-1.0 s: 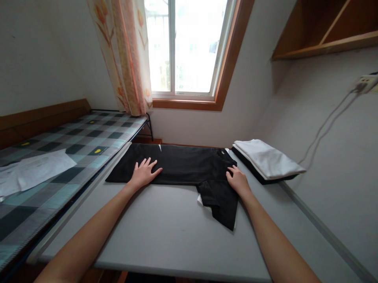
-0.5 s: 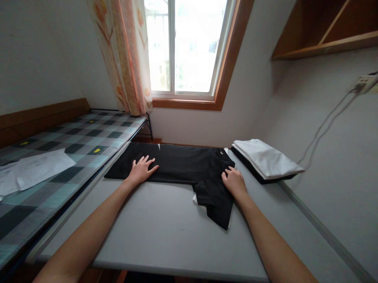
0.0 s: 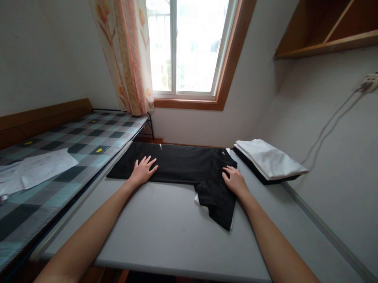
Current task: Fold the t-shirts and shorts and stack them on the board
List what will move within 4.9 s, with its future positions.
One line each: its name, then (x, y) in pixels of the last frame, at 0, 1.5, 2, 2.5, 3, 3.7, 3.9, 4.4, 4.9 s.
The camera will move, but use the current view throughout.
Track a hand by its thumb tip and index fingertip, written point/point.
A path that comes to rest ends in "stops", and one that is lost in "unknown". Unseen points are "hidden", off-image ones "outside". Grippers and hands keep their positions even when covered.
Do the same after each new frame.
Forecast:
black Nike t-shirt: (180, 165) (179, 163) (180, 163) (181, 161) (181, 161) (188, 163) (182, 161) stops
left hand: (157, 167)/(156, 160) (155, 165)/(155, 159) (171, 176)/(173, 168) (191, 187)/(203, 181) (195, 188)/(203, 183) (192, 168)/(188, 157) (196, 174)/(197, 170) (193, 175)/(192, 167) (191, 175)/(191, 167)
right hand: (223, 173)/(222, 168) (221, 173)/(220, 168) (220, 173)/(219, 167) (223, 171)/(221, 167) (222, 172)/(221, 167) (226, 165)/(221, 163) (218, 172)/(214, 173) (218, 172)/(215, 168) (228, 173)/(223, 173)

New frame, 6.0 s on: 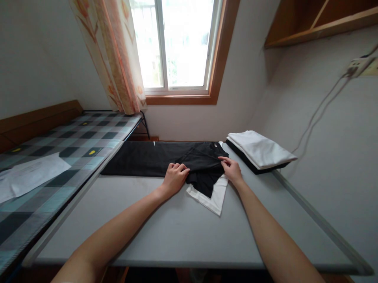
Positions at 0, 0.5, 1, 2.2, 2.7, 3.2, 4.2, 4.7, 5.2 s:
black Nike t-shirt: (175, 158) (175, 158) (175, 158) (175, 158) (175, 158) (175, 156) (174, 158) (173, 160) (172, 168)
white t-shirt with yellow print: (213, 203) (213, 203) (213, 203) (213, 203) (213, 203) (213, 203) (213, 203) (214, 205) (222, 222)
left hand: (188, 173)/(190, 172) (185, 174)/(189, 170) (185, 171)/(188, 171) (187, 171)/(187, 171) (186, 172)/(187, 171) (182, 173)/(185, 163) (135, 165)/(141, 165) (132, 168)/(139, 168) (126, 182)/(136, 182)
right hand: (221, 161)/(218, 158) (222, 159)/(219, 159) (225, 164)/(218, 161) (209, 166)/(205, 166) (223, 166)/(218, 165) (223, 167)/(219, 166) (222, 165)/(217, 164) (224, 167)/(219, 167) (231, 177)/(225, 175)

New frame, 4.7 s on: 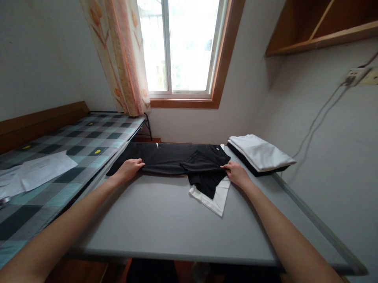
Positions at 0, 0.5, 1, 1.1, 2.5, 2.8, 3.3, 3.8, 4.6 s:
black Nike t-shirt: (177, 160) (175, 168) (174, 171) (176, 170) stops
white t-shirt with yellow print: (215, 204) (223, 221) (226, 226) stops
left hand: (137, 167)/(144, 168) (131, 180)/(140, 181) (153, 177)/(157, 176) (169, 178)/(174, 174) (187, 188)/(191, 184) (190, 196)/(193, 191) (188, 186)/(195, 178) (189, 190)/(192, 175) (192, 201)/(197, 188)
right hand: (225, 168)/(221, 169) (232, 178)/(226, 177) (225, 172)/(218, 167) (213, 168)/(209, 165) (219, 166)/(219, 170) (218, 168)/(222, 175) (207, 167)/(205, 164) (196, 179)/(196, 168) (198, 178)/(196, 169)

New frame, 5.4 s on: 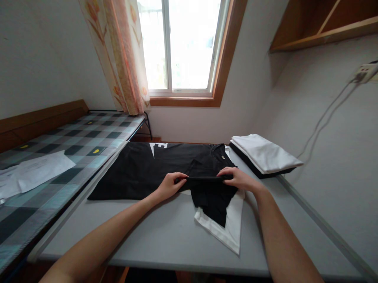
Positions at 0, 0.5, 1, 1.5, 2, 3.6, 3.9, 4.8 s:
black Nike t-shirt: (175, 168) (176, 168) (175, 169) (175, 168) (175, 167) (176, 170) (175, 177) (177, 177)
white t-shirt with yellow print: (229, 233) (229, 233) (229, 233) (229, 233) (229, 233) (229, 241) (237, 262) (237, 254)
left hand: (186, 180)/(188, 178) (182, 192)/(191, 184) (140, 195)/(152, 192) (106, 182)/(106, 182) (124, 151)/(122, 145) (111, 182)/(113, 184) unknown
right hand: (224, 181)/(217, 179) (226, 177)/(222, 177) (229, 171)/(225, 171) (228, 171)/(225, 171) (224, 157)/(224, 156) (237, 181)/(243, 187) (242, 194)/(251, 201) (227, 167)/(230, 174)

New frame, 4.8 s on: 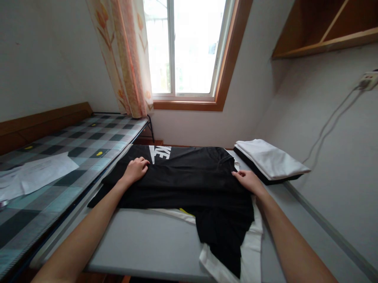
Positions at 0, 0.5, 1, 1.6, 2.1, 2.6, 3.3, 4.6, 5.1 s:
left hand: (147, 166)/(149, 165) (133, 165)/(133, 166) (133, 162)/(134, 162) (137, 165)/(140, 162) (143, 165)/(144, 162) (158, 179)/(159, 166) stops
right hand: (232, 172)/(236, 180) (236, 176)/(236, 178) (234, 174)/(234, 176) (234, 174)/(234, 175) (228, 172)/(228, 170) (211, 182)/(211, 170) (214, 182)/(215, 170) (240, 173)/(238, 170) (237, 175)/(236, 174)

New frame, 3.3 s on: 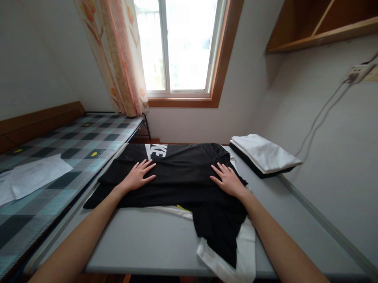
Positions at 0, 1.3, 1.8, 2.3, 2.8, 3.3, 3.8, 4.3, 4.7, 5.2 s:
right hand: (210, 177)/(212, 166) (235, 168)/(233, 165) (233, 170)/(232, 169) (233, 171)/(233, 168) (233, 170)/(236, 169) (233, 171)/(238, 173) (230, 170)/(234, 169) (232, 171)/(232, 164) (232, 170)/(232, 166) (232, 170)/(231, 167)

